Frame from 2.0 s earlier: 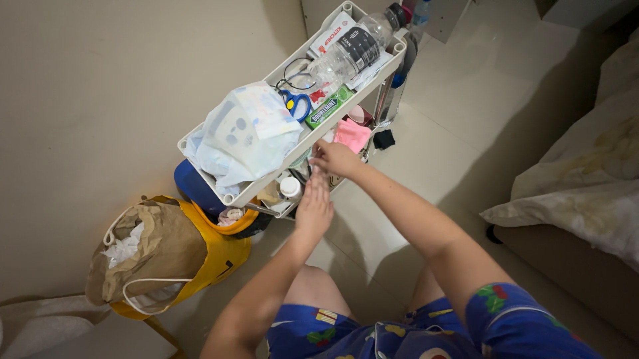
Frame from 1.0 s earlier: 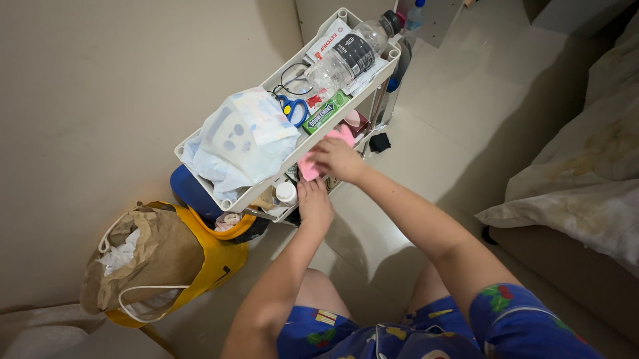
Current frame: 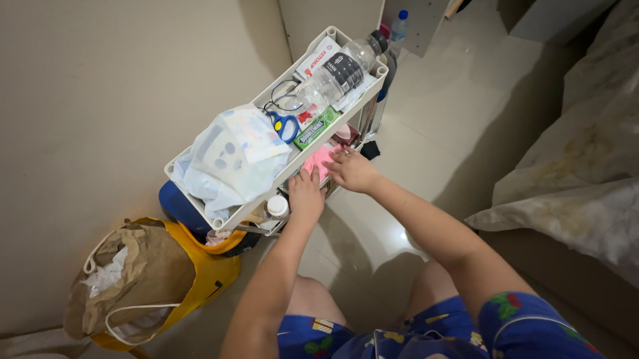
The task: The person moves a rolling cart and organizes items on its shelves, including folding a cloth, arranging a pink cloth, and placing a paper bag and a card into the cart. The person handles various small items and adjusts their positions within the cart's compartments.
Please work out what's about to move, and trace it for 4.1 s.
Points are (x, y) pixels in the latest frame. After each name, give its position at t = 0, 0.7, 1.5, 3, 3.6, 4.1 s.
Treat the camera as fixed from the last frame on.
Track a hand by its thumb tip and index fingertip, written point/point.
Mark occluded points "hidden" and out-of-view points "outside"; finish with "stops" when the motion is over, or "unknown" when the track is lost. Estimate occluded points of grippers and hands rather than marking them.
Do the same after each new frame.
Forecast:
pink cloth: (319, 161) (320, 162) (319, 162) (326, 149) stops
left hand: (325, 192)/(314, 164) (325, 186)/(327, 164) (325, 186)/(324, 162) (278, 257)/(291, 247) (269, 234)/(235, 203) (274, 223)/(222, 191)
right hand: (331, 175)/(325, 163) (339, 153)/(337, 133) (338, 152)/(333, 130) (338, 200)/(337, 182) (323, 188)/(322, 178) (325, 196)/(324, 169)

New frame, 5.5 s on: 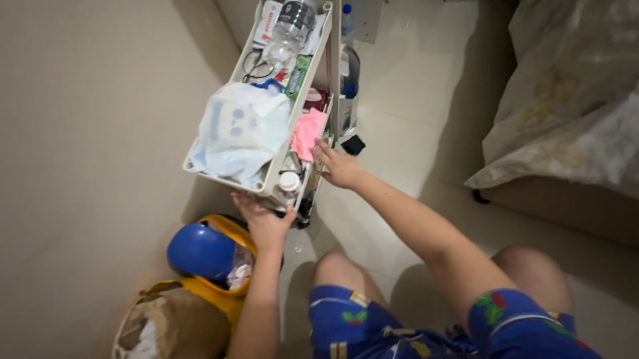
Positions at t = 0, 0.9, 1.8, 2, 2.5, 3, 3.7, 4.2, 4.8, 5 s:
white tiered rolling cart: (278, 115) (328, 119) (418, 102) stops
brown paper bag: (316, 175) (338, 164) (368, 147) (378, 180) (394, 166) (414, 173) (421, 169) (422, 173) stops
white plastic bag with blue print: hidden hidden hidden hidden hidden hidden (424, 169) (423, 174) (421, 180) (437, 162)
left hand: (292, 207)/(245, 190) (343, 193)/(315, 197) (377, 195)/(369, 189) (408, 203)/(388, 188) (388, 159)/(371, 160) (406, 165)/(408, 146) (414, 180)/(402, 156) (419, 184)/(414, 154) (417, 183)/(416, 144) (422, 190)/(418, 158)
right hand: (324, 175)/(311, 149) (336, 164)/(332, 159) (389, 137)/(377, 139) (405, 147)/(398, 152) (427, 167)/(424, 163) (436, 171)/(418, 174) (445, 169)/(444, 163) (414, 184)/(408, 173) (428, 171)/(423, 166) (456, 152)/(446, 152)

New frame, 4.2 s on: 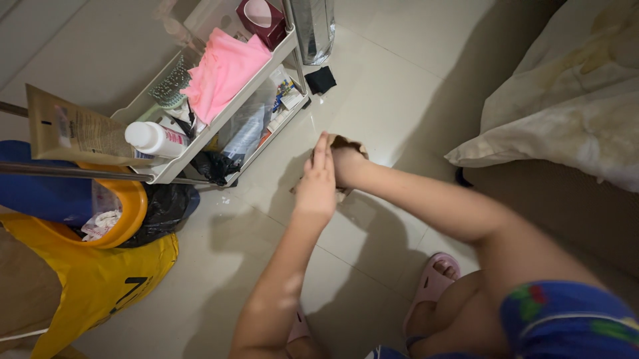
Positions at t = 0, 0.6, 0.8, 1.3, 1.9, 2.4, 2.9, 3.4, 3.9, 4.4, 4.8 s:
brown paper bag: (339, 165) (338, 170) (331, 170) (338, 183) (333, 177) (333, 178) (334, 174) (341, 172) (334, 168) stops
white plastic bag with blue print: (332, 169) (333, 174) (343, 162) (332, 151) (336, 155) (333, 161) (339, 162) (347, 158) (344, 156) (345, 159) (349, 158)
left hand: (322, 182)/(323, 144) (317, 181)/(322, 132) (320, 192)/(324, 151) (322, 167)/(316, 154) (308, 149)/(314, 149) (312, 155)/(307, 156) (309, 157)/(303, 151) (330, 174)/(338, 165) (341, 165)/(328, 164) (337, 176)/(329, 172) (340, 176)/(348, 161)
right hand: (328, 175)/(328, 159) (343, 165)/(340, 157) (368, 155)/(357, 152) (368, 145)/(365, 140) (365, 149)/(369, 145) (359, 182)/(340, 172) (374, 183)/(362, 182) (366, 168)/(349, 159) (373, 158)/(368, 156) (372, 160)/(371, 162) (366, 160)/(381, 160)

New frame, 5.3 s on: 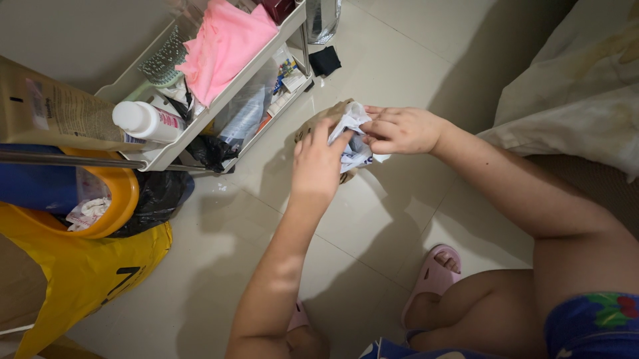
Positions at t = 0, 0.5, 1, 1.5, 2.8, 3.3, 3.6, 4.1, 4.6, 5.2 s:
brown paper bag: (326, 140) (330, 151) (329, 137) (330, 134) (340, 159) (326, 158) (328, 156) (335, 152) (323, 157) (330, 154)
white plastic bag with blue print: (353, 137) (347, 147) (351, 154) (351, 147) (339, 132) (319, 121) (320, 116) (324, 114) (318, 116) (329, 125)
silver foil packet: hidden hidden hidden hidden (329, 123) (293, 93) (291, 99) hidden hidden (331, 79)
left hand: (335, 154)/(351, 130) (337, 156)/(339, 150) (340, 162)/(340, 156) (339, 159)/(341, 150) (334, 132)/(322, 121) (286, 113)/(285, 107) (297, 108)/(292, 109) (317, 116)/(311, 106) (309, 106)/(301, 105) (317, 109)/(304, 94)
right hand: (367, 139)/(383, 139) (369, 152)/(355, 151) (376, 154)/(362, 151) (373, 154)/(363, 142) (344, 126)/(346, 105) (347, 142)/(348, 125) (327, 127)/(335, 102) (337, 105)/(344, 98) (333, 123)/(338, 107) (341, 82)/(336, 80)

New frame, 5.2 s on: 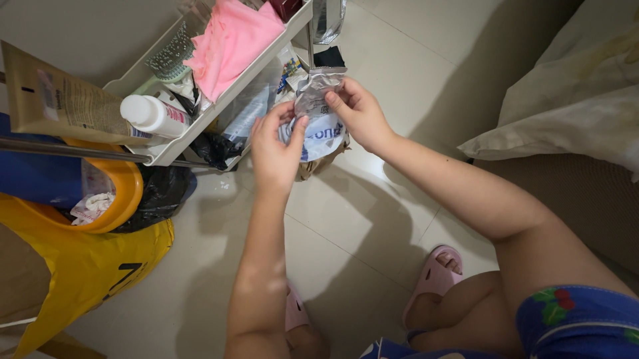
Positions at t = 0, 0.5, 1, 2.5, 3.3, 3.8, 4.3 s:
brown paper bag: (319, 163) (320, 164) (320, 159) (301, 158) (293, 134) (302, 136) (310, 137)
white plastic bag with blue print: (318, 136) (318, 135) (318, 128) (313, 108) (364, 177) (355, 145) (379, 134)
left hand: (305, 120)/(292, 106) (300, 118)/(291, 114) (294, 129)/(290, 117) (296, 140)/(269, 113) (279, 161)/(277, 106) (270, 138)/(274, 109) (291, 155)/(299, 108)
right hand: (328, 95)/(323, 93) (330, 89)/(327, 99) (336, 84)/(331, 77) (330, 88)/(334, 69) (333, 149)/(301, 132) (337, 134)/(332, 131) (382, 108)/(352, 101)

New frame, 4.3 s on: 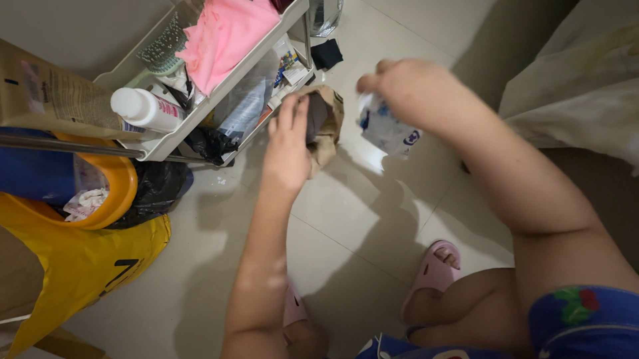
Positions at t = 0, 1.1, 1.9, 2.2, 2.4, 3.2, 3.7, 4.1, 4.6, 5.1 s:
brown paper bag: (318, 128) (331, 116) (328, 105) (332, 104) (344, 112) (350, 139) (342, 117) (329, 121) (320, 123) (317, 129)
white plastic bag with blue print: (388, 125) (366, 103) (369, 113) (355, 117) (349, 131) (344, 138) (341, 131) hidden hidden hidden
left hand: (298, 147)/(307, 98) (313, 131)/(326, 80) (320, 134)/(307, 128) (335, 145)/(317, 111) (327, 146)/(327, 118) (315, 137)/(324, 113) (343, 170)/(307, 129) (316, 139)/(309, 138) (286, 135)/(293, 126) (303, 144)/(277, 134)
right hand: (391, 98)/(361, 90) (403, 105)/(399, 81) (384, 115)/(380, 86) (377, 128)/(377, 99) (360, 134)/(355, 109) (356, 193)/(359, 162) (361, 153)/(348, 151) (365, 139)/(407, 83) (353, 122)/(345, 110) (351, 111)/(342, 122)

